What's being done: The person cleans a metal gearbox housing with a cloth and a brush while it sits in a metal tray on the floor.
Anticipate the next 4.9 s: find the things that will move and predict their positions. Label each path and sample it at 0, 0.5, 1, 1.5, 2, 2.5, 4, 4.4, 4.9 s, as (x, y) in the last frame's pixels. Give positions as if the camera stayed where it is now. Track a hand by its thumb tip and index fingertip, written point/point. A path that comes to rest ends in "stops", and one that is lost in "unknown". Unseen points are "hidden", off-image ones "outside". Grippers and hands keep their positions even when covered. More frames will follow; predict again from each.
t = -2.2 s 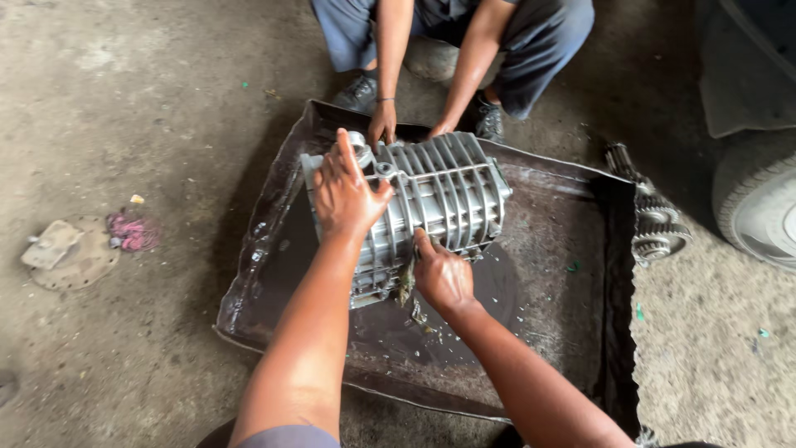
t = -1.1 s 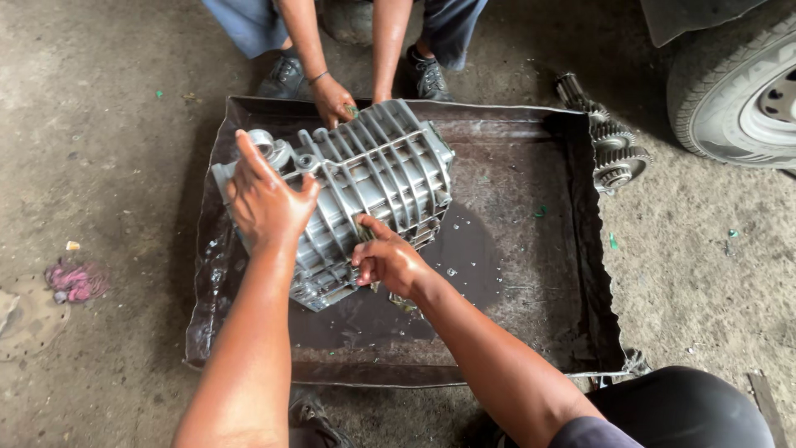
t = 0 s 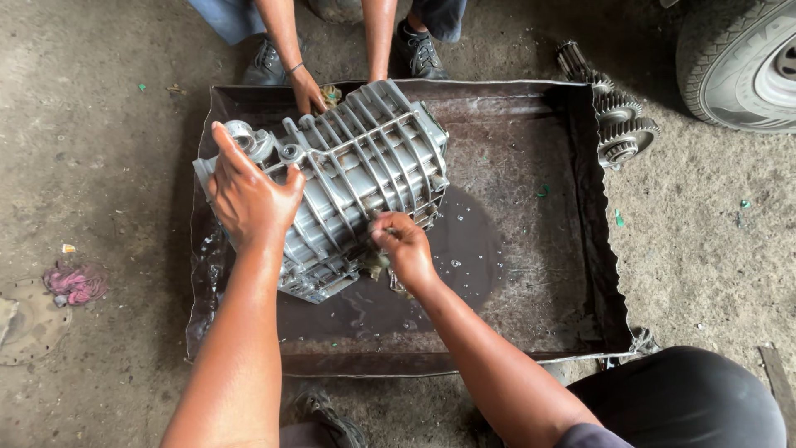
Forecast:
wet olive-green rag: (379, 260) (354, 243) (363, 248) (364, 245) (370, 263) (375, 263) (373, 261) (372, 262) (385, 274)
right hand: (376, 232)/(375, 229) (342, 207)/(342, 204) (359, 228)/(349, 213) (351, 211)/(346, 204) (353, 216)/(351, 212) (349, 203)/(346, 203) (352, 206)/(354, 207) (352, 203)/(353, 204) (388, 232)/(391, 228)

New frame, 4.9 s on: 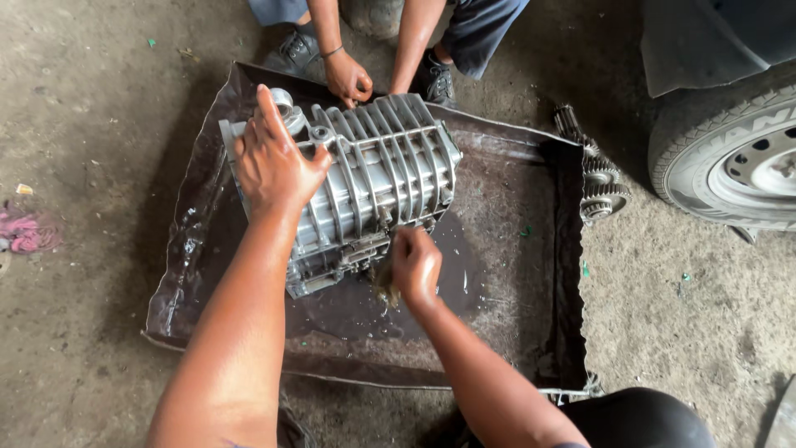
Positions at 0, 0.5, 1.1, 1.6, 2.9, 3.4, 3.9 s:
wet olive-green rag: (388, 276) (391, 227) (394, 230) (393, 231) (389, 227) (390, 230) (391, 241)
right hand: (398, 236)/(401, 233) (374, 153)/(371, 151) (378, 155)/(385, 152) (370, 155)/(367, 150) (383, 176)/(366, 156) (383, 182)/(365, 160) (407, 220)/(408, 213)

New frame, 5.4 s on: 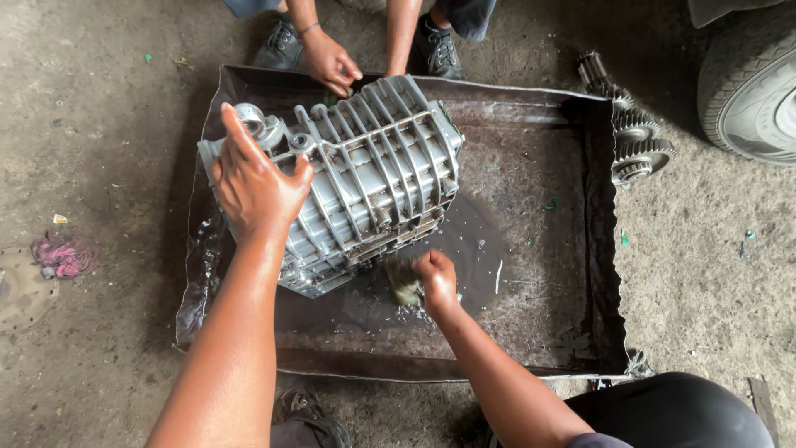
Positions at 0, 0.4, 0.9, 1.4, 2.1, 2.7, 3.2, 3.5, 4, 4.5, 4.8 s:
wet olive-green rag: (404, 281) (369, 231) (379, 231) (375, 227) (378, 225) (376, 235) stops
left hand: (303, 158)/(218, 104) (306, 151)/(220, 99) (326, 151)/(249, 95) (324, 147)/(247, 91) (325, 147)/(248, 94) (325, 155)/(250, 101) stops
right hand: (416, 262)/(421, 268) (356, 214)/(365, 176) (350, 189)/(373, 150) (351, 202)/(372, 153) (353, 203)/(373, 153) (346, 216)/(371, 160) (346, 225)/(373, 173) (341, 214)/(369, 162) (351, 210)/(374, 164) (344, 210)/(367, 162) (343, 210)/(364, 156)

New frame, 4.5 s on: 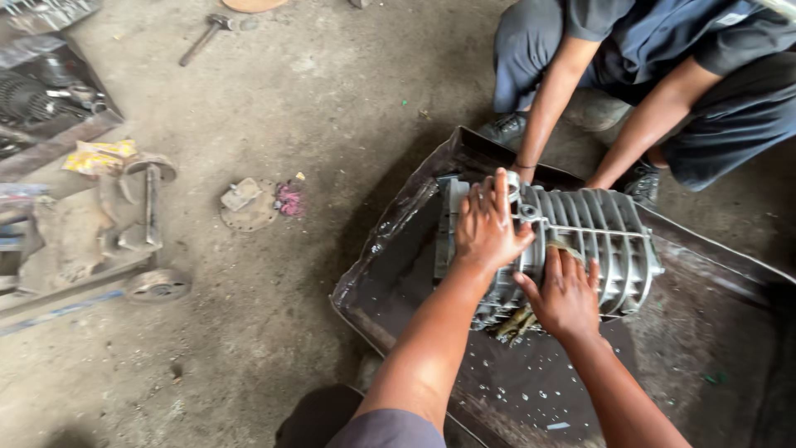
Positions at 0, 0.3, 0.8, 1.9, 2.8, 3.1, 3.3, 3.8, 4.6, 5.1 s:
wet olive-green rag: (531, 309) (532, 309) (531, 308) (522, 283) (528, 288) (531, 280) (530, 282) (548, 286) (556, 291) (566, 311)
left hand: (527, 226)/(497, 168) (526, 226)/(496, 167) (528, 220)/(496, 158) (503, 211)/(471, 152) (506, 212)/(475, 152) (506, 209)/(476, 148) (508, 208)/(475, 150) stops
right hand: (517, 276)/(554, 247) (517, 276)/(554, 241) (515, 284)/(555, 247) (497, 257)/(533, 229) (514, 251)/(537, 219) (513, 247)/(559, 216) (509, 229)/(538, 203) (563, 226)/(590, 208) (590, 277)/(603, 254) (571, 293)/(599, 259)

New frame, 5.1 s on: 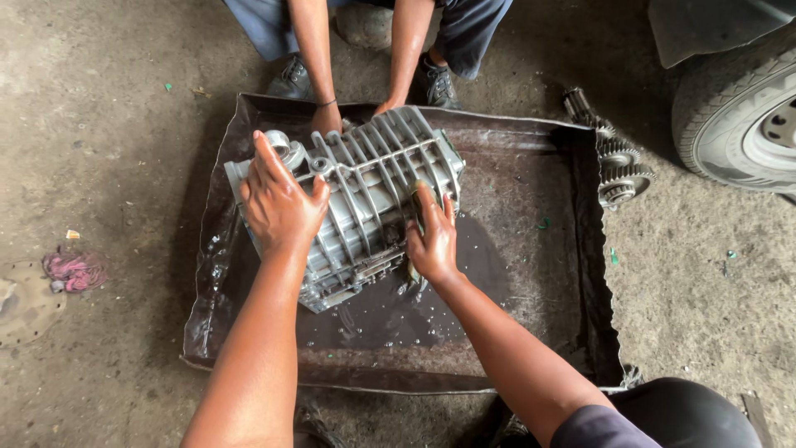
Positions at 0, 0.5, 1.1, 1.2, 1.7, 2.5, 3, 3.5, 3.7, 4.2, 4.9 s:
wet olive-green rag: (417, 243) (413, 215) (411, 215) (400, 240) (399, 243) (405, 234) (410, 232) (396, 234) (408, 225) (409, 222) (405, 243)
right hand: (415, 224)/(422, 184) (361, 208)/(374, 158) (355, 202)/(372, 154) (365, 220)/(380, 173) (353, 224)/(377, 177) (340, 201)/(375, 163) (339, 202)/(379, 164) (346, 228)/(377, 183) (338, 200)/(370, 154) (342, 209)/(371, 157) (361, 240)/(381, 173)

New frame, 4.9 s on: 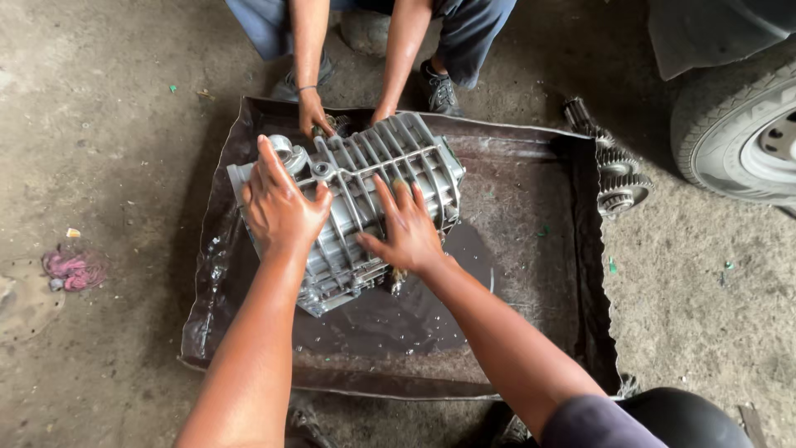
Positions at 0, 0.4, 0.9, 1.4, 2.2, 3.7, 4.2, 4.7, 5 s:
wet olive-green rag: (403, 243) (400, 249) (402, 250) (403, 258) (386, 261) (388, 253) (392, 254) (399, 250) (394, 247)
right hand: (359, 240)/(380, 174) (353, 225)/(383, 159) (358, 224)/(383, 161) (368, 249)/(393, 187) (349, 257)/(379, 198) (343, 226)/(367, 178) (341, 199)/(376, 150) (375, 196)/(386, 142) (378, 214)/(373, 158)

